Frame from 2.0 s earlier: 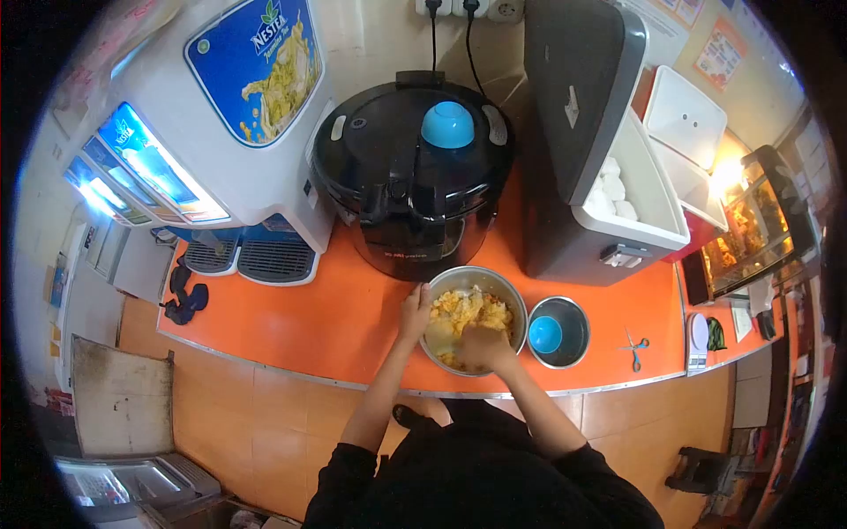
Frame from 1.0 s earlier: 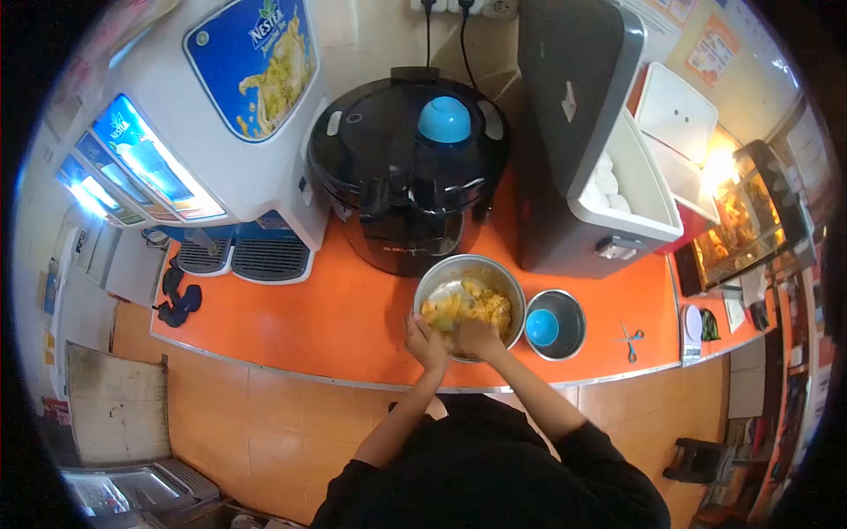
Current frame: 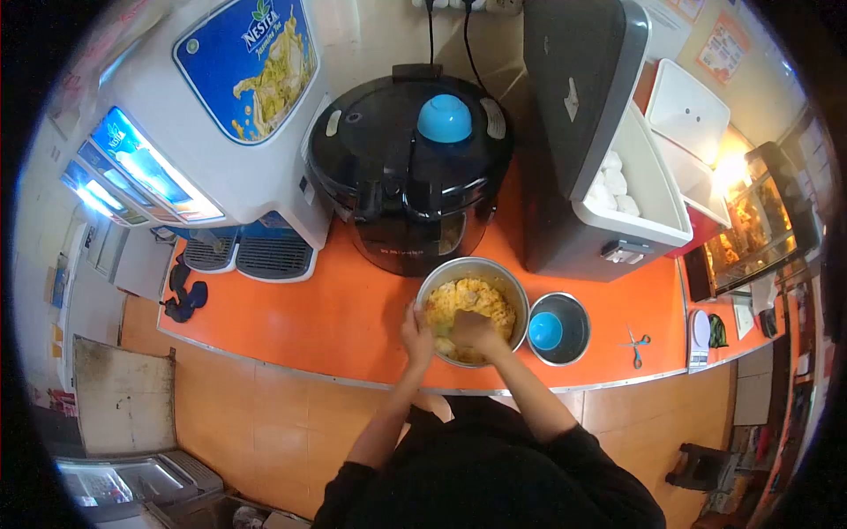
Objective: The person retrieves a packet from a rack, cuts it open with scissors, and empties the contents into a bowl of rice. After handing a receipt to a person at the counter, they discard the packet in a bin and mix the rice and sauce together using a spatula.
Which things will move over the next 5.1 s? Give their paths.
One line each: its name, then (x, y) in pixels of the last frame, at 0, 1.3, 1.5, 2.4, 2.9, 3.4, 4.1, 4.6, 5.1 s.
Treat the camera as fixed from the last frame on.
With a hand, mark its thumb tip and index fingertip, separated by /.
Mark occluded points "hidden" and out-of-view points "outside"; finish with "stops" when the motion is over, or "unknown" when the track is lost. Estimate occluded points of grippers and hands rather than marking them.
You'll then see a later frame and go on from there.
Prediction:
light green spatula: (443, 329) (437, 339) (445, 323) (442, 321) (442, 333) (439, 319) (481, 308) (453, 308) (446, 313)
left hand: (418, 306)/(422, 301) (421, 287)/(422, 284) (423, 287)/(424, 286) (422, 287)/(424, 287) stops
right hand: (455, 326)/(466, 320) (446, 344)/(454, 342) (458, 334)/(465, 332) (458, 330)/(464, 328) (448, 342)/(456, 337) (446, 332)/(454, 329) (478, 316)/(473, 312) (465, 324)/(473, 321) (450, 333)/(459, 327)

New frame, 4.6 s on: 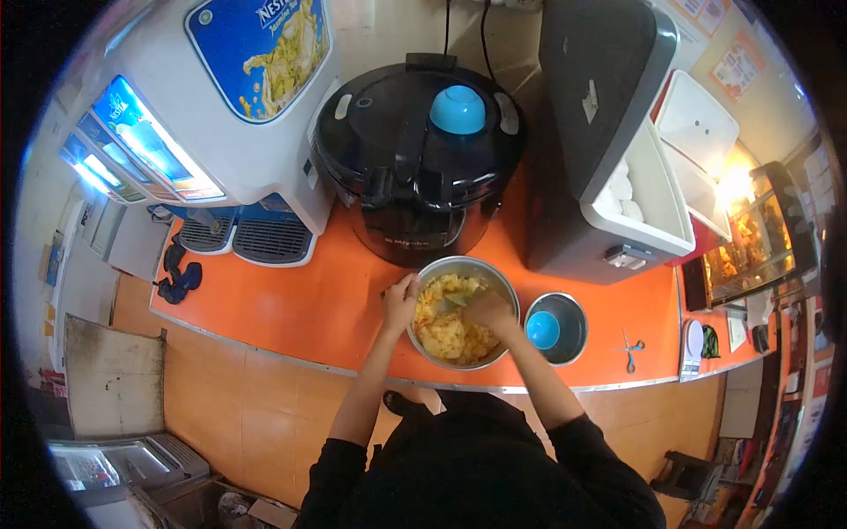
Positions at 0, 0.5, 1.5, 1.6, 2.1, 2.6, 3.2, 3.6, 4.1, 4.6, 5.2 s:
large metal mixing bowl of rice: (462, 312) (462, 312) (464, 310) (464, 310) (468, 312) (468, 316) (475, 324) (476, 326) (478, 326) (486, 325) (485, 324)
light green spatula: (453, 302) (446, 307) (446, 289) (444, 285) (455, 297) (467, 310) hidden hidden hidden (494, 310) (490, 327)
left hand: (417, 279)/(420, 279) (416, 280)/(420, 279) (417, 277)/(419, 274) (419, 275)/(422, 273) (418, 290)/(420, 291) (422, 299)/(421, 290) (427, 311)/(424, 299) (459, 275)/(464, 277) (454, 277)/(453, 274) (446, 283)/(449, 278) (446, 284)/(449, 279)
right hand: (464, 319)/(472, 317) (449, 327)/(457, 321) (472, 297)/(471, 288) (472, 298)/(471, 288) (490, 307)/(497, 306) (484, 315)/(483, 307) (478, 315)/(481, 312) (475, 320)/(474, 309) (515, 326)/(517, 327) (497, 343)/(500, 344) (501, 342)/(503, 344)

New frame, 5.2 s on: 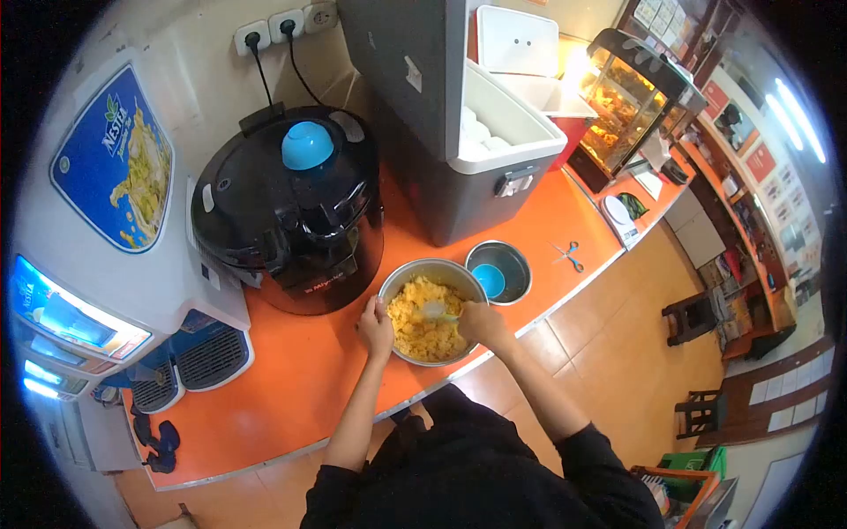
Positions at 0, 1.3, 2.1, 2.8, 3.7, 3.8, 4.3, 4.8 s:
light green spatula: (438, 311) (444, 315) (435, 350) (457, 322) (422, 306) (420, 321) (441, 338) (457, 330)
right hand: (455, 316)/(458, 317) (427, 346)/(429, 342) (445, 346)/(450, 340) (478, 321)/(485, 318) (440, 315)/(437, 311) (438, 330)/(440, 327) (450, 341)/(461, 334) (457, 336)/(464, 329)

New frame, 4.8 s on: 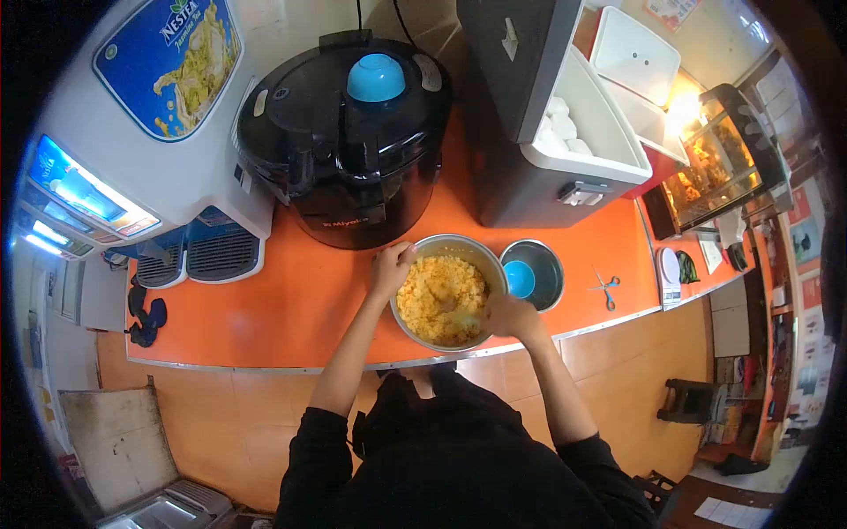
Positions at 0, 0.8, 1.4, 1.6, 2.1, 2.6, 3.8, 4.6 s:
light green spatula: (464, 319) (428, 262) (449, 254) (450, 275) (453, 326) (462, 259) (454, 313) (481, 269)
right hand: (461, 324)/(472, 320) (455, 272)/(446, 262) (469, 267)/(469, 265) (471, 272)/(475, 268) (466, 314)/(471, 323) (470, 288)/(475, 281) (466, 307)/(473, 303) (477, 287)/(476, 292)

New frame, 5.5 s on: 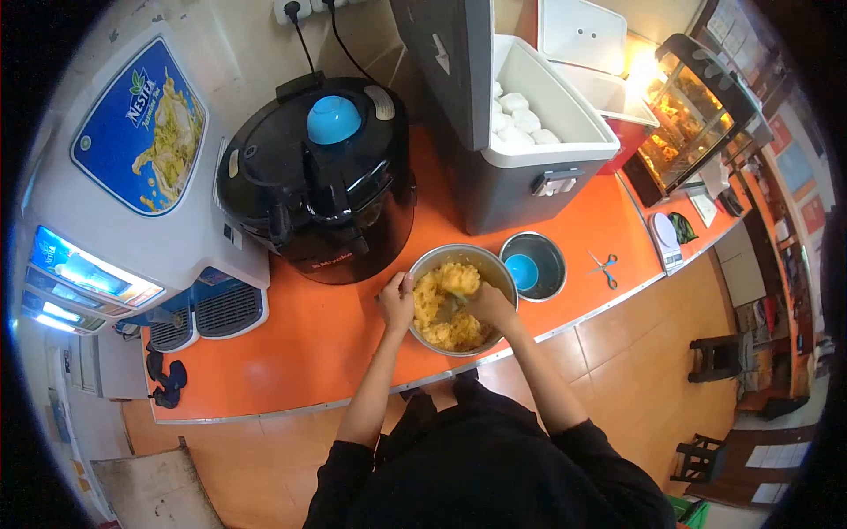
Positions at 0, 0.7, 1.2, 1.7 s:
light green spatula: (457, 302) (480, 307) hidden hidden
left hand: (409, 275)/(410, 280) (410, 273)/(410, 274) (426, 253)/(410, 251) (760, 231)/(760, 229)
right hand: (453, 305)/(460, 302) (486, 315)/(490, 314) (647, 384)/(637, 388) (732, 350)/(730, 352)

